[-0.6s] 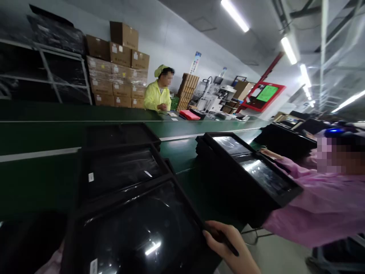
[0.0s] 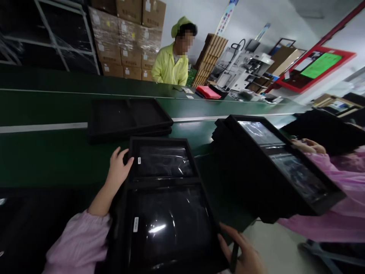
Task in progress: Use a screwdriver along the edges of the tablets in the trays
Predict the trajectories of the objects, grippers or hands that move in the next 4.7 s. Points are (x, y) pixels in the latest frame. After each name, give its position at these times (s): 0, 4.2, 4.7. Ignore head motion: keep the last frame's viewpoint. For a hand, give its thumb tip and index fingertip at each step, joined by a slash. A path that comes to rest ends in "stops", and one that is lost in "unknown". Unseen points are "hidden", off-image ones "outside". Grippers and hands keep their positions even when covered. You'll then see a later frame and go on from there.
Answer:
black tablet in plastic sleeve: (170, 225) outside (116, 272)
black tablet in plastic sleeve: (163, 161) (140, 167) (140, 167)
thin black screwdriver: (234, 256) outside (203, 204)
left hand: (132, 153)/(130, 150) (157, 208)/(173, 198) (158, 209)/(174, 197)
right hand: (218, 232)/(217, 228) (176, 265)/(171, 257) (183, 206)/(192, 222)

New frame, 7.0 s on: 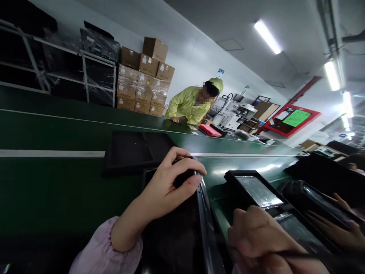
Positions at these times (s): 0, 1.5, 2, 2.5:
black tablet in plastic sleeve: (180, 225) (185, 235) (190, 236) (193, 229)
thin black screwdriver: hidden hidden (292, 244) (302, 224)
left hand: (199, 177)/(205, 178) (214, 190)/(217, 188) (217, 195)/(220, 195) (215, 186)/(221, 176)

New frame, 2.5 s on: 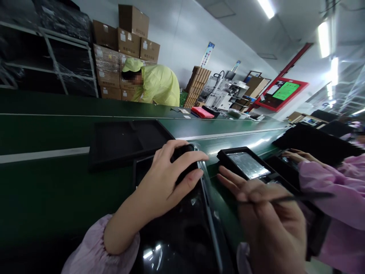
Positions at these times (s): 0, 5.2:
black tablet in plastic sleeve: (180, 217) (181, 183)
left hand: (199, 171)/(206, 159) (260, 206)/(243, 234)

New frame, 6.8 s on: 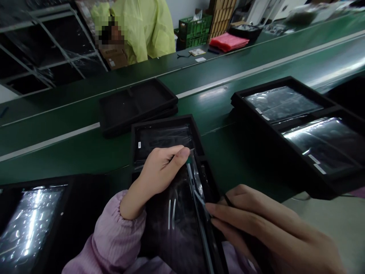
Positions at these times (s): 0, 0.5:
thin black screwdriver: (245, 228) (263, 218)
right hand: (220, 214)/(210, 208) (222, 187)/(222, 194)

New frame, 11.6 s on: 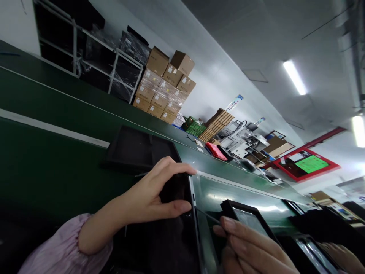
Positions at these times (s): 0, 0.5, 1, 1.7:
black tablet in plastic sleeve: (168, 228) (180, 244) (177, 216) (176, 211)
thin black screwdriver: hidden (277, 241) (223, 231) (199, 228)
left hand: (190, 212)/(195, 173) (198, 216)/(205, 177) (171, 171)/(171, 151) (147, 212)/(144, 197)

